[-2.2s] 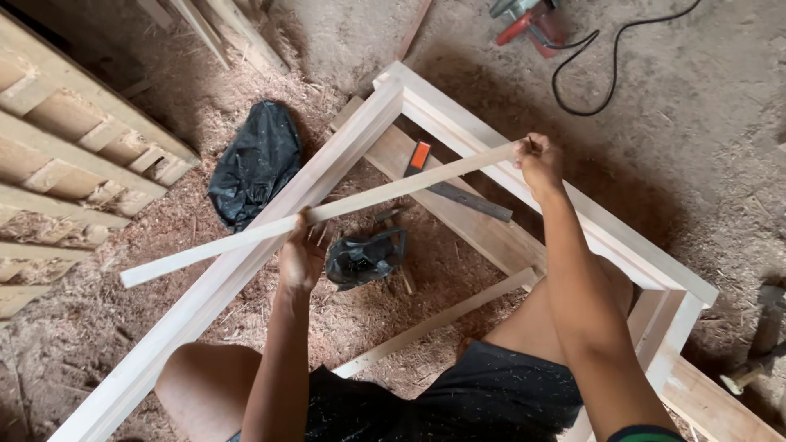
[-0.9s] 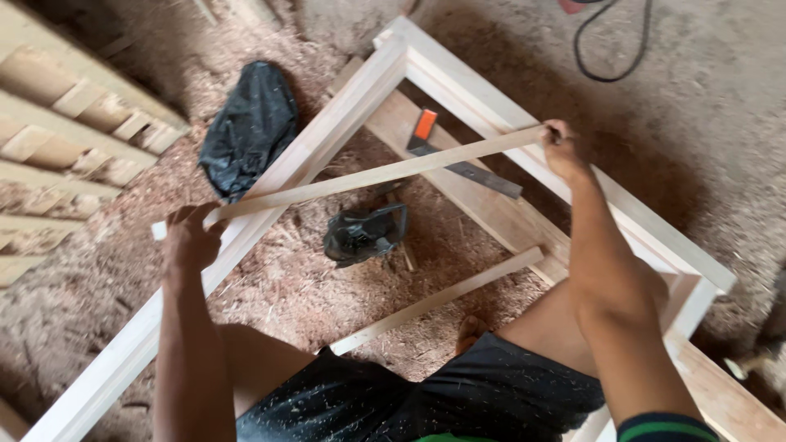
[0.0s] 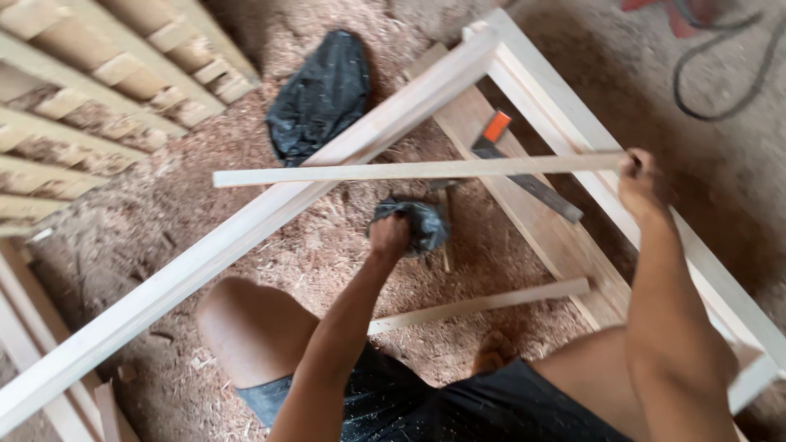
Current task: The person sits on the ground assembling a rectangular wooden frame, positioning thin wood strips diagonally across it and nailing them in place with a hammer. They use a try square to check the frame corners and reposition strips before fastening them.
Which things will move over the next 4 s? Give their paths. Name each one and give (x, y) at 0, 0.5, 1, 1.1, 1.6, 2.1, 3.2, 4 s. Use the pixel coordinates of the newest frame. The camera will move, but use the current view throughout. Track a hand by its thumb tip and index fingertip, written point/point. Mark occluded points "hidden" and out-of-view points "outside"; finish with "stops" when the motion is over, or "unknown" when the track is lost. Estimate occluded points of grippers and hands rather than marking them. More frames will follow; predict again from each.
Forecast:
long thin wooden strip: (424, 169) (428, 158) (428, 158) (428, 158) (428, 158) (428, 158) (383, 172) (370, 176)
wooden-handled hammer: (446, 227) (446, 227) (446, 227) (446, 218) (467, 239) (513, 311) (637, 245) (645, 188)
left hand: (406, 224)/(400, 231) (421, 206)/(418, 210) (401, 225)/(397, 232) (390, 230)/(386, 234) (361, 235)/(367, 229) (437, 214)/(439, 216) (557, 164)/(555, 161) (561, 173)/(561, 169)
right hand: (624, 155)/(629, 149) (652, 142)/(689, 123) (462, 254)/(467, 258) (433, 247)/(442, 248) (454, 276)/(458, 257) (479, 323)/(480, 320) (572, 280)/(572, 267) (588, 221)/(615, 202)

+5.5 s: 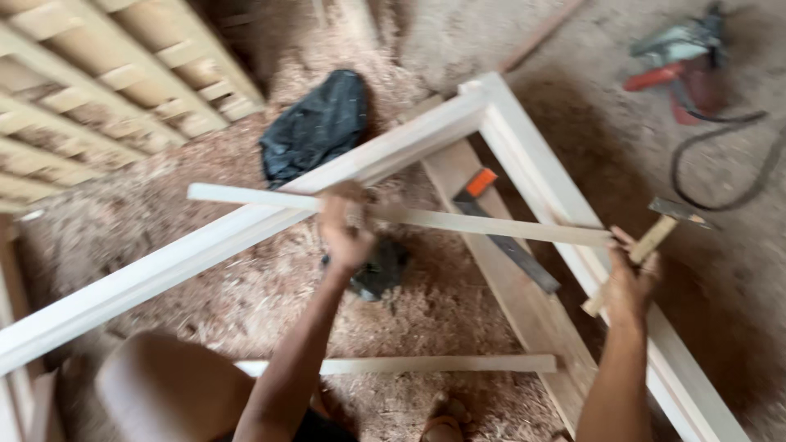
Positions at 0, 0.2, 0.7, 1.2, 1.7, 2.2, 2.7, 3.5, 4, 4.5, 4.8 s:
long thin wooden strip: (405, 216) (421, 217) (423, 210) (411, 212) (411, 213) (398, 210) (419, 206) (418, 211) (410, 215) (423, 215) (415, 214)
wooden-handled hammer: (645, 246) (649, 244) (665, 246) (659, 249) (654, 249) (621, 231) (632, 237) (631, 234) (656, 312) (617, 271) (653, 331)
left hand: (363, 206)/(359, 209) (248, 190)/(225, 188) (246, 176)/(211, 173) (237, 188)/(207, 180) (234, 188)/(203, 178) (274, 171)/(243, 157) (225, 187)/(195, 181) (430, 207)/(426, 183) (508, 212)/(498, 214) (513, 219)/(505, 216) (514, 219)/(507, 216)
right hand: (614, 242)/(623, 233) (619, 242)/(627, 236) (638, 240)/(641, 231) (629, 244)/(639, 247) (622, 244)/(630, 240) (596, 227)/(601, 230) (602, 233)/(612, 231) (603, 231)/(612, 234) (626, 294)/(641, 282) (614, 286)/(643, 261) (635, 296)/(666, 267)

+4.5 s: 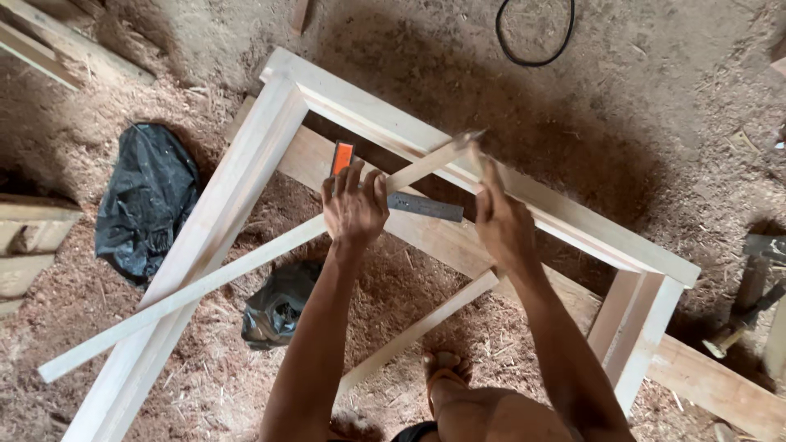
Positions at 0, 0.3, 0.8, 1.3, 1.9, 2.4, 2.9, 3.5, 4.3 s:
long thin wooden strip: (260, 255) (253, 258) (245, 257) (233, 261) (71, 366) stops
wooden-handled hammer: (483, 172) (530, 211) (493, 159) (476, 96) (442, 89) (435, 87) (435, 122) (343, 325) (302, 290)
small metal nail: hidden hidden hidden hidden hidden hidden (186, 288) (231, 264) (242, 261)
left hand: (379, 176)/(376, 174) (382, 174)/(378, 172) (388, 166)/(384, 165) (398, 166)/(392, 145) (321, 284)/(320, 284) (323, 277)/(319, 279) (189, 288)/(188, 284) (235, 262)/(242, 266) (245, 256)/(247, 258)
right hand: (487, 187)/(497, 151) (504, 189)/(511, 151) (493, 185)/(505, 151) (462, 111)/(468, 119) (434, 101)/(443, 113) (431, 100)/(440, 112) (458, 133)/(471, 118) (359, 344)/(363, 343) (320, 310)/(334, 310)

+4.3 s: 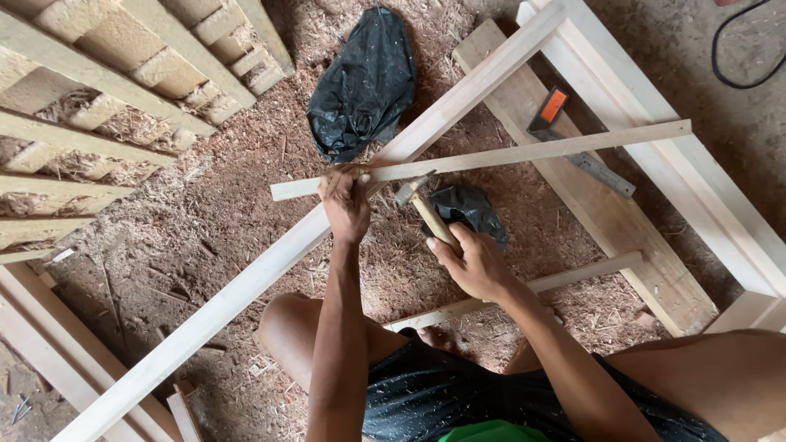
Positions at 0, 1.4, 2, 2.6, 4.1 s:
wooden-handled hammer: (432, 219) (396, 188) (527, 245) (517, 274) (517, 274)
try square with orange handle: (571, 152) (571, 152) (571, 152) (571, 152) (553, 152)
small metal nail: (359, 176) hidden hidden hidden (382, 175)
left hand: (363, 172)/(364, 174) (356, 175)/(361, 167) (354, 173)/(351, 149) (307, 160)/(304, 166) (463, 200)/(468, 194)
right hand: (433, 244)/(442, 249) (402, 206)/(396, 172) (499, 250)/(497, 266) (510, 158)/(520, 150) (497, 173)/(501, 173)

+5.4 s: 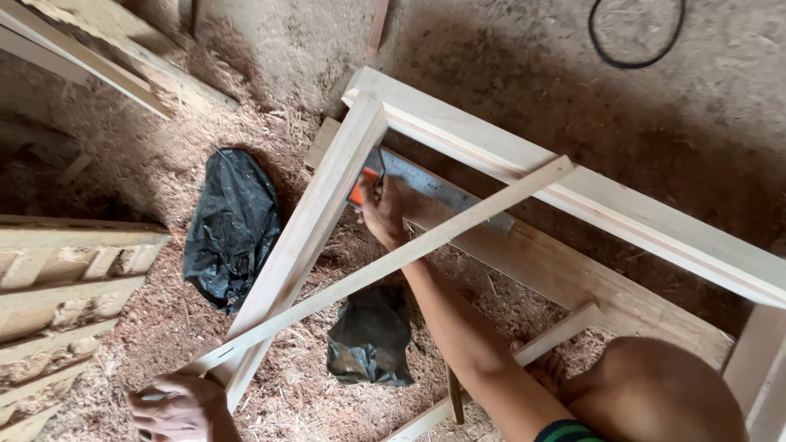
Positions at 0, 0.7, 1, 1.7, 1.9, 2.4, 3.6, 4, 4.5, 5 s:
try square with orange handle: (411, 174) (421, 161) (428, 159) (422, 138) (422, 135) (421, 136) (414, 136) (422, 122) stops
left hand: (150, 378)/(135, 391) (148, 398)/(125, 418) (157, 393)/(129, 412) (211, 398)/(144, 408) (210, 408)/(150, 413) (204, 416)/(150, 430) (210, 428)/outside outside stops
right hand: (363, 174)/(368, 175) (371, 164)/(373, 169) (378, 160)/(383, 162) (369, 137)/(373, 137) (365, 136)/(379, 130) (366, 137)/(370, 139) (359, 141)/(367, 141) (365, 126)/(371, 128) stops

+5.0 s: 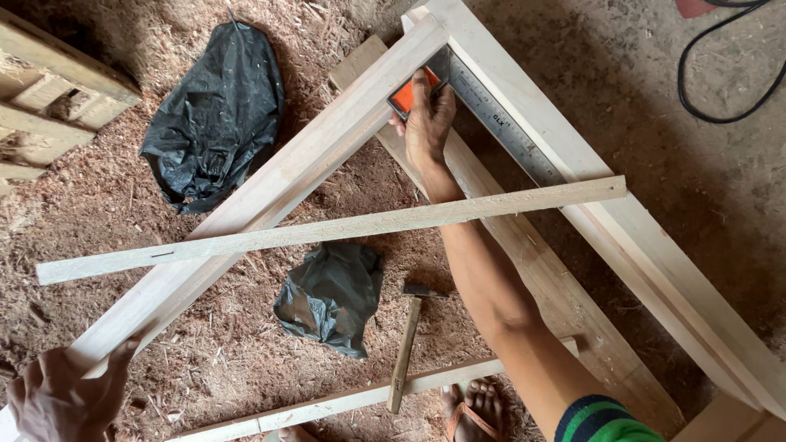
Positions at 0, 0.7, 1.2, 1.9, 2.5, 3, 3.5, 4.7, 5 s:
wooden-handled hammer: (405, 344) (405, 344) (405, 344) (405, 344) (405, 344) (405, 344) hidden (435, 319) (334, 208)
try square with orange handle: (474, 96) (478, 97) (465, 117) (471, 110) (475, 98) (479, 98) (459, 143) (439, 144) (439, 144)
left hand: (119, 353)/(71, 374) (117, 352)/(68, 376) (119, 351)/(61, 377) (118, 353)/(62, 376) (118, 355)/(62, 380) (117, 354)/(62, 380) (134, 344)/(79, 372) (201, 282)/(131, 291) (204, 274)/(133, 283)
right hand: (420, 73)/(419, 81) (422, 72)/(421, 78) (416, 95)/(413, 107) (424, 87)/(422, 103) (423, 75)/(418, 86) (429, 72)/(424, 83) (404, 125)/(403, 139) (438, 299)/(446, 306) (364, 188)/(330, 165)

